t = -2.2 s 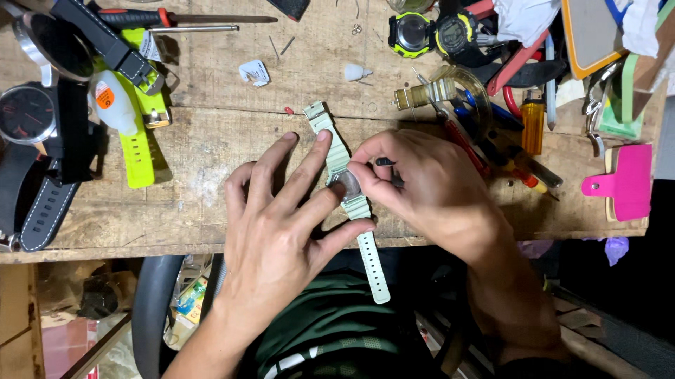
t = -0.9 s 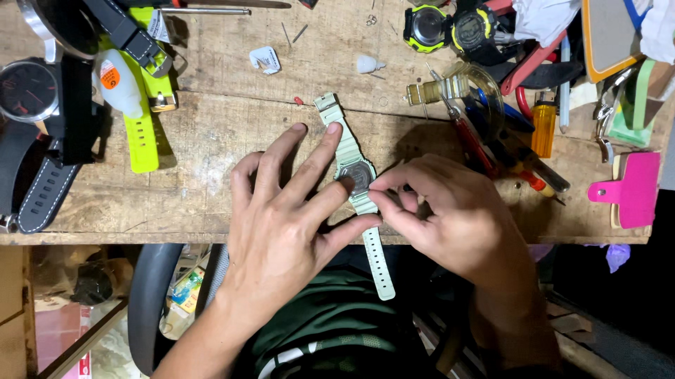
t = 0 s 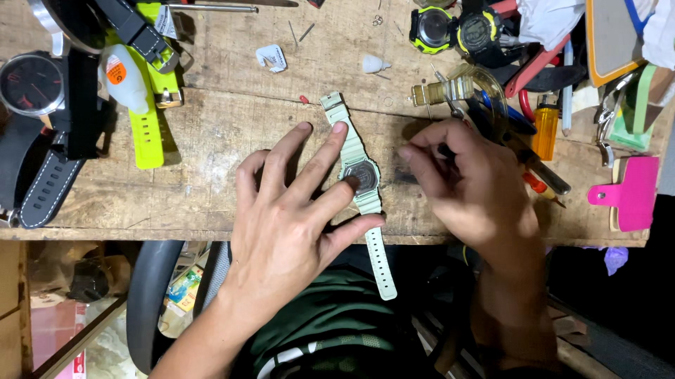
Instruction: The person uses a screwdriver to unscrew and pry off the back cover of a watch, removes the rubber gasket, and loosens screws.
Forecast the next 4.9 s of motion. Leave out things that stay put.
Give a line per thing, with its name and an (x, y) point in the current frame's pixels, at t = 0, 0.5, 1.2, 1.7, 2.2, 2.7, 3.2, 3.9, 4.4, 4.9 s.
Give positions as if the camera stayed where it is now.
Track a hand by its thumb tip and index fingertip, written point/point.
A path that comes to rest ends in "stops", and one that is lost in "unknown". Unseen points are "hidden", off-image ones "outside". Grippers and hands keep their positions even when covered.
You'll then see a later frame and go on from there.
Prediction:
metal watch back cover: (361, 177) (361, 177) (361, 177) (361, 177) (366, 176) (432, 145) stops
slim dark precision screwdriver: (398, 194) (392, 201) (437, 166) hidden hidden hidden hidden hidden hidden hidden
left hand: (385, 219)/(334, 205) (380, 221)/(345, 203) (383, 224)/(333, 202) (380, 219)/(345, 151) (382, 221)/(348, 153) (388, 222)/(349, 163) (386, 221)/(344, 154) (389, 226)/(344, 163) (390, 222)/(359, 168) (393, 221)/(356, 171)
right hand: (402, 159)/(414, 151) (353, 205)/(371, 200) (394, 164)/(407, 158) (348, 201)/(382, 164) (359, 192)/(377, 163) (448, 147)/(446, 134) (363, 183)/(365, 168) (426, 135)/(448, 132) (484, 136)/(464, 97) (479, 119)/(507, 124)

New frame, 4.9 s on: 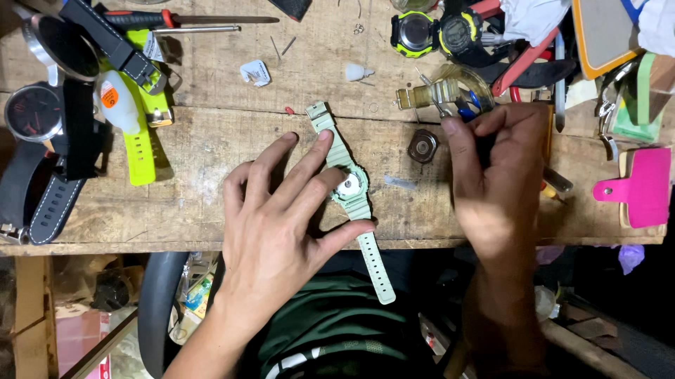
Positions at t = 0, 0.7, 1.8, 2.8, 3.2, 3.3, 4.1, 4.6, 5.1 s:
small black precision screwdriver: hidden hidden (486, 186) (388, 154) (386, 156) (385, 156) (386, 161) (383, 170) (380, 170)
slim dark precision screwdriver: hidden (458, 176) (451, 159) hidden hidden hidden hidden hidden hidden
left hand: (376, 228)/(338, 180) (379, 225)/(340, 179) (382, 228)/(343, 181) (376, 233)/(327, 159) (375, 227)/(333, 147) (375, 227)/(332, 147) (375, 223)/(327, 136) stops
right hand: (460, 122)/(488, 126) (449, 172)/(466, 158) (497, 206)/(509, 197) (389, 160)/(387, 120) (384, 162)/(391, 135) (383, 164)/(392, 137) (383, 167)/(394, 144) (375, 172)/(387, 156) (374, 160)/(372, 155)

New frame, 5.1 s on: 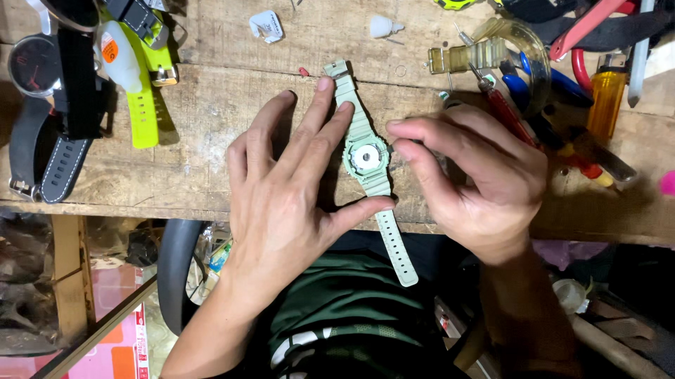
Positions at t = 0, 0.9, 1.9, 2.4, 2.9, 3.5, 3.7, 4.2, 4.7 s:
small black precision screwdriver: (403, 147) (396, 146) hidden hidden (396, 139) (401, 136) (405, 140) (373, 158) (370, 160)
right hand: (397, 135)/(395, 129) (404, 139)/(402, 132) (373, 157)/(395, 144) (391, 145)/(401, 128) (401, 140)/(401, 109) (407, 139)/(407, 111) (403, 145)/(415, 117) (364, 165)/(376, 145) (361, 164)/(376, 148)

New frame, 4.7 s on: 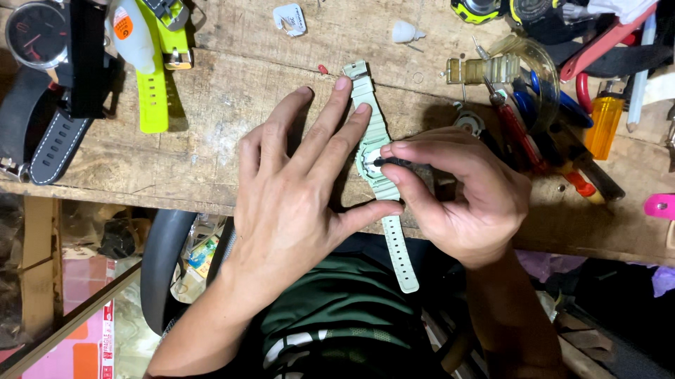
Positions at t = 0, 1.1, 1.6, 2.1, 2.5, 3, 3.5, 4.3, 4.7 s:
small black precision screwdriver: (393, 161) (384, 167) hidden hidden hidden hidden hidden hidden (378, 162)
right hand: (383, 165)/(401, 150) (370, 164)/(392, 152) (358, 174)/(372, 154) (363, 175)/(383, 160) (379, 174)/(375, 156) (375, 174)/(385, 161) (372, 166)/(377, 149) (372, 168)/(376, 150) (388, 159)/(374, 142)

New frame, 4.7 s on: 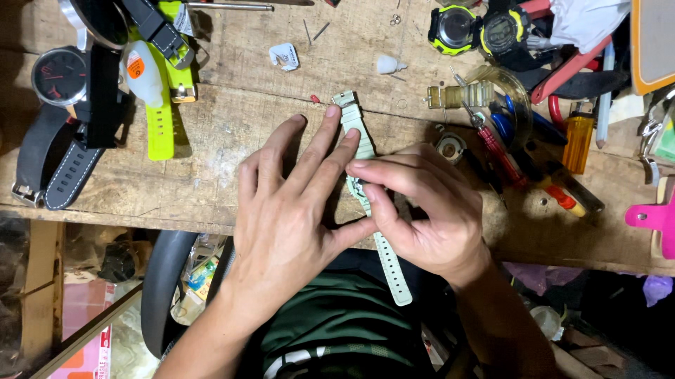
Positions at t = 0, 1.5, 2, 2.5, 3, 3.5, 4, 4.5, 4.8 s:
small black precision screwdriver: (362, 183) hidden hidden (354, 189) (379, 187) (419, 169) (414, 169) hidden hidden
left hand: (387, 216)/(351, 132) (391, 221)/(351, 134) (387, 229)/(348, 139) (386, 231)/(349, 139) (389, 232)/(349, 138) (392, 229)/(354, 134) (392, 228)/(352, 132) (393, 231)/(366, 140) (388, 239)/(361, 185)
right hand: (371, 180)/(358, 165) (354, 189)/(367, 176) (354, 189)/(362, 178) (364, 188)/(353, 171) (369, 187)/(387, 179) (420, 163)/(440, 158) (409, 164)/(429, 159) (396, 174)/(427, 162) (405, 174)/(396, 166)

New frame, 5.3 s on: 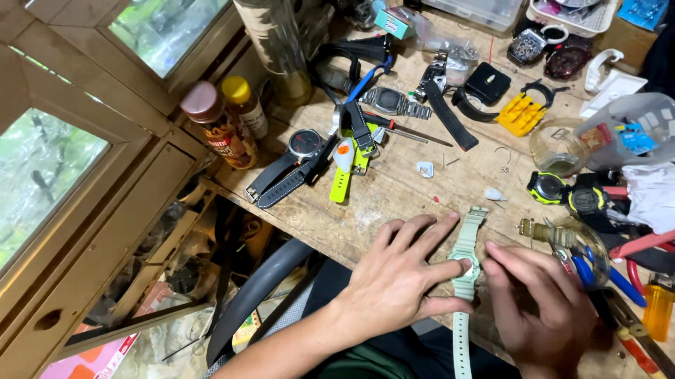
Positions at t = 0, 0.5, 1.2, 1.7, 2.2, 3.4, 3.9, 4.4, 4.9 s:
mint green wristwatch: (464, 267) (464, 268) (466, 271) (466, 271) (466, 268) (469, 268) (475, 268) (486, 291) (484, 284)
small black precision screwdriver: hidden hidden (493, 273) (497, 268) hidden (513, 271) (529, 286) (537, 299) (537, 299)
left hand: (470, 311)/(460, 268) (470, 313)/(461, 269) (472, 319)/(461, 273) (474, 316)/(461, 272) (474, 314)/(462, 270) (477, 313)/(460, 270) (490, 314)/(476, 262) (502, 273)/(480, 243) (495, 262)/(474, 240)
right hand: (492, 259)/(489, 248) (493, 260)/(502, 245) (508, 271)/(500, 250) (504, 266)/(499, 252) (490, 262)/(500, 249) (499, 270)/(508, 262) (522, 290)/(528, 262) (310, 358)/(307, 351) (312, 378)/(309, 361)

